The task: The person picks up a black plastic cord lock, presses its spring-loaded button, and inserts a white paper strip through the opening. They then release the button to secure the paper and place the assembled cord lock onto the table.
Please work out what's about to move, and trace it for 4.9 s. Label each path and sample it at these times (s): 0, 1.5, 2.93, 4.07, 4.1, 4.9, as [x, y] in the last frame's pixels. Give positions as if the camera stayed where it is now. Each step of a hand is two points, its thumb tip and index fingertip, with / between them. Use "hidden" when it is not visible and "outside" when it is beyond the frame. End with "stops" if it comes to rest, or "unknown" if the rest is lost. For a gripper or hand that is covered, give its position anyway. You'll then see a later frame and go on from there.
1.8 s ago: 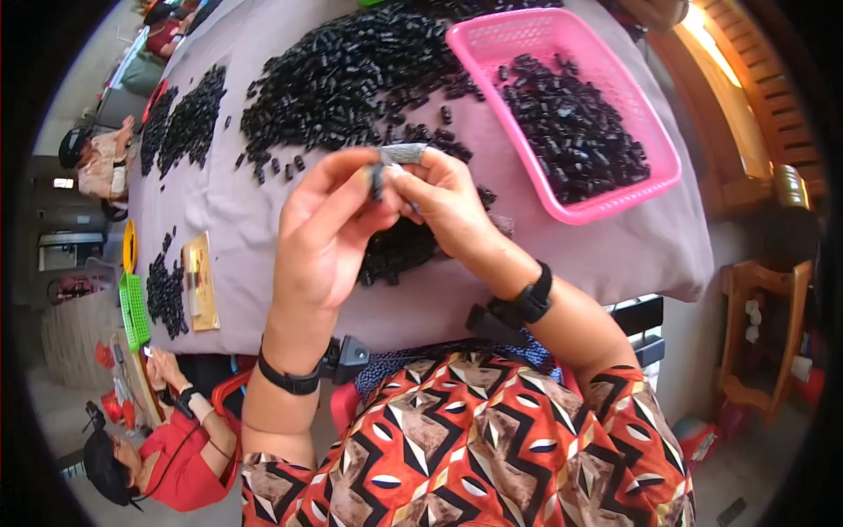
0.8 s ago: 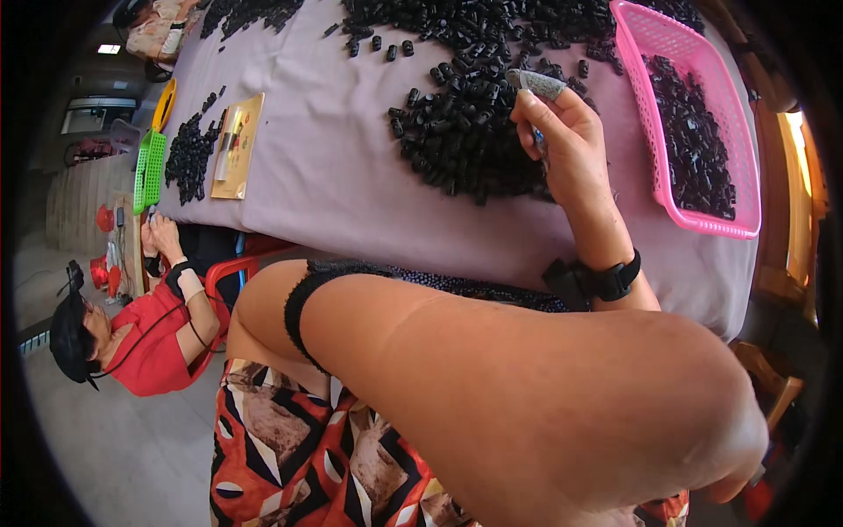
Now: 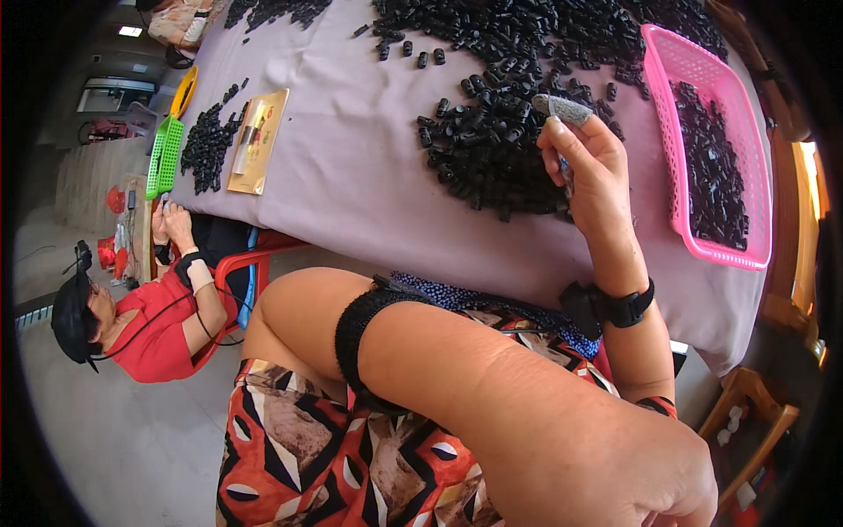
small craft knife: [562, 162] [551, 151] [546, 121] [533, 134] [532, 133] [503, 162]
black plastic cord lock: hidden hidden hidden [466, 184] [466, 184] [480, 170]
right hand: [549, 121]/[544, 113] [546, 123]/[534, 119] [543, 128]/[537, 110] [529, 141]/[523, 120] [529, 141]/[523, 120] [502, 171]/[487, 146]

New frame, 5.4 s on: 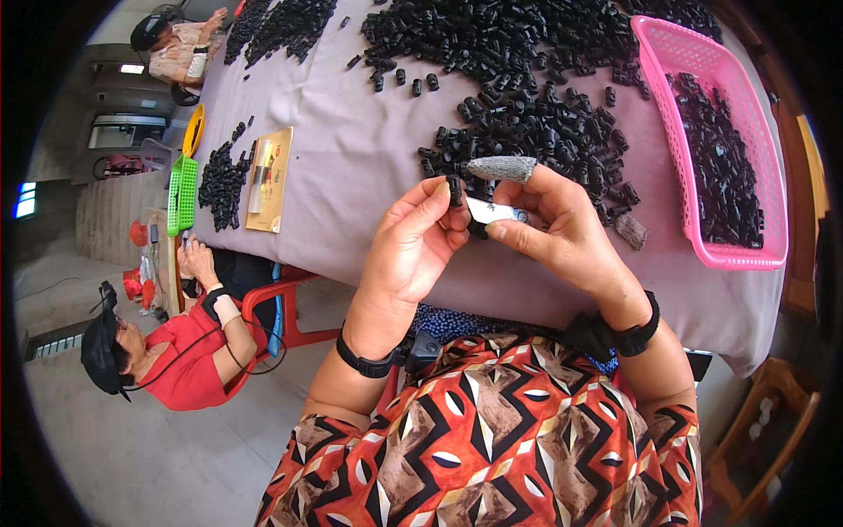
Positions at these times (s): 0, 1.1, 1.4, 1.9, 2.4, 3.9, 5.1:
small craft knife: [501, 213] [506, 201] [505, 200] [511, 201] [509, 193] [498, 221] [501, 224]
black plastic cord lock: [456, 191] [459, 197] [457, 198] [470, 198] [445, 185] [476, 198] [477, 200]
left hand: [438, 190]/[447, 182] [439, 193]/[457, 183] [440, 193]/[465, 181] [454, 193]/[475, 185] [431, 183]/[450, 173] [453, 196]/[473, 188] [455, 195]/[471, 189]

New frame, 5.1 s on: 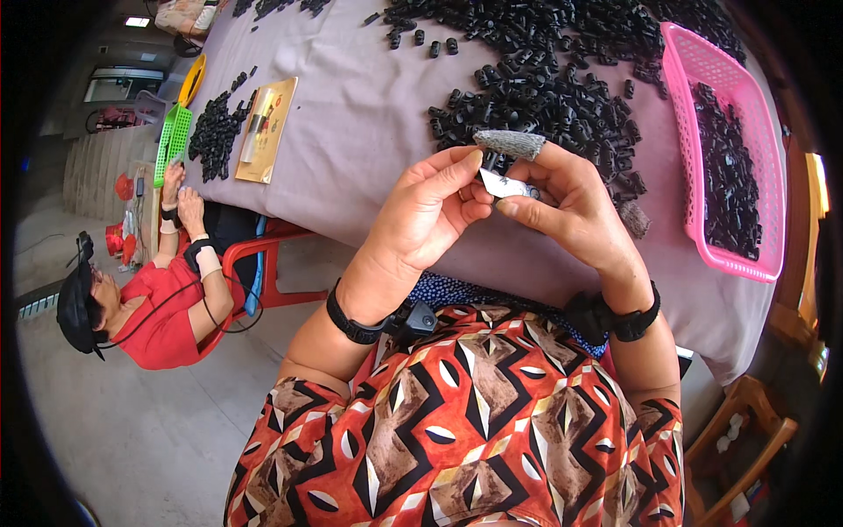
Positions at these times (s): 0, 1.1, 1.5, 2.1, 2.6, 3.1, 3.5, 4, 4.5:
small craft knife: [511, 188] [511, 194] [522, 169] [540, 166] [539, 171] [544, 166] [544, 167] [509, 190] [508, 188]
black plastic cord lock: [489, 162] [469, 158] [472, 160] [502, 187] [503, 193] [507, 190] [501, 188] [474, 167] [477, 164]
left hand: [466, 153]/[483, 150] [447, 150]/[462, 140] [454, 155]/[466, 143] [481, 176]/[492, 172] [488, 184]/[503, 165] [490, 187]/[502, 168] [483, 179]/[503, 161] [455, 161]/[474, 142] [456, 160]/[468, 143]
right hand: [506, 202]/[496, 163] [504, 211]/[492, 153] [512, 182]/[504, 138] [514, 181]/[513, 147] [513, 185]/[512, 157] [518, 180]/[516, 153] [518, 178]/[511, 150] [502, 202]/[497, 159] [506, 199]/[498, 158]

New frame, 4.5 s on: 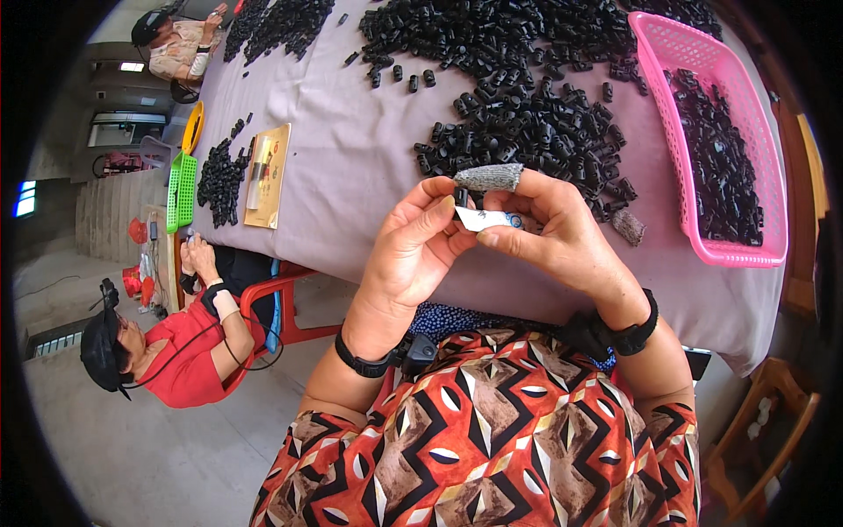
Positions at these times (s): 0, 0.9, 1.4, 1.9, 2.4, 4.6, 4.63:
small craft knife: [491, 220] [491, 220] [492, 221] [491, 224] [490, 220] [517, 195] [520, 191]
black plastic cord lock: [461, 199] [464, 199] [465, 201] [467, 204] hidden [483, 223] [485, 220]
right hand: [489, 231]/[479, 191] [486, 235]/[472, 190] [485, 232]/[471, 195] [484, 238]/[471, 197] [484, 235]/[472, 198] [499, 209]/[481, 177] [502, 200]/[484, 169]

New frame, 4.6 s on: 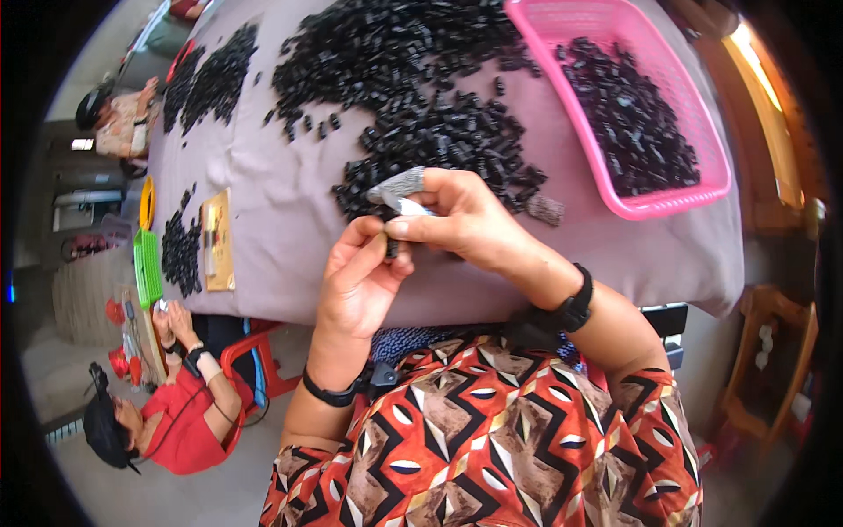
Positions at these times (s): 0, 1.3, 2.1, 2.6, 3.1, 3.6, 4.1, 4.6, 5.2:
small craft knife: [415, 209] [460, 174] [426, 187] [425, 272] [432, 269] [440, 261] stops
black plastic cord lock: hidden hidden [387, 245] [391, 288] [387, 282] [389, 284] [380, 277] [390, 269] [388, 265]
left hand: [378, 236]/[379, 222] [402, 251]/[398, 244] [387, 256]/[388, 245] [384, 287]/[384, 268] [375, 276]/[383, 247] [375, 280]/[381, 260] [363, 272]/[379, 255] [377, 270]/[386, 242] [383, 277]/[391, 241]
right hand: [397, 223]/[380, 199] [441, 141]/[436, 139] [427, 194]/[416, 174] [420, 288]/[406, 259] [428, 283]/[413, 246] [435, 275]/[422, 239] [431, 274]/[421, 244] stops

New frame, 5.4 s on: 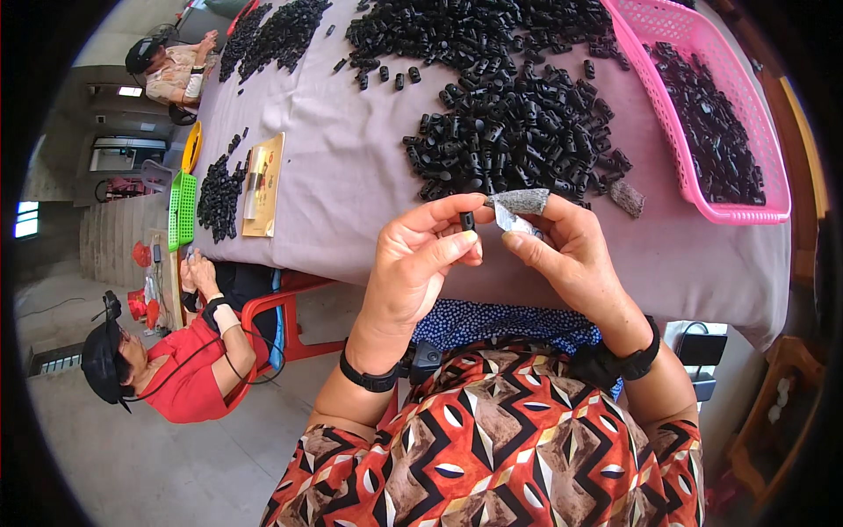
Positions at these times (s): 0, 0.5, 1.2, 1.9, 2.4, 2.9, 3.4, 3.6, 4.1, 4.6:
small craft knife: [516, 224] [510, 249] [510, 255] [511, 255] [510, 256] [512, 251] [511, 256] [511, 250] [509, 258] [508, 256]
black plastic cord lock: [468, 223] [472, 232] [481, 232] stops
right hand: [511, 237]/[498, 205] [505, 266]/[497, 221] [503, 272]/[494, 227] [503, 269]/[491, 227] [504, 269]/[492, 230] [509, 262]/[497, 222] [505, 270]/[495, 234] [505, 263]/[494, 228] [503, 272]/[495, 235] [501, 270]/[491, 232]

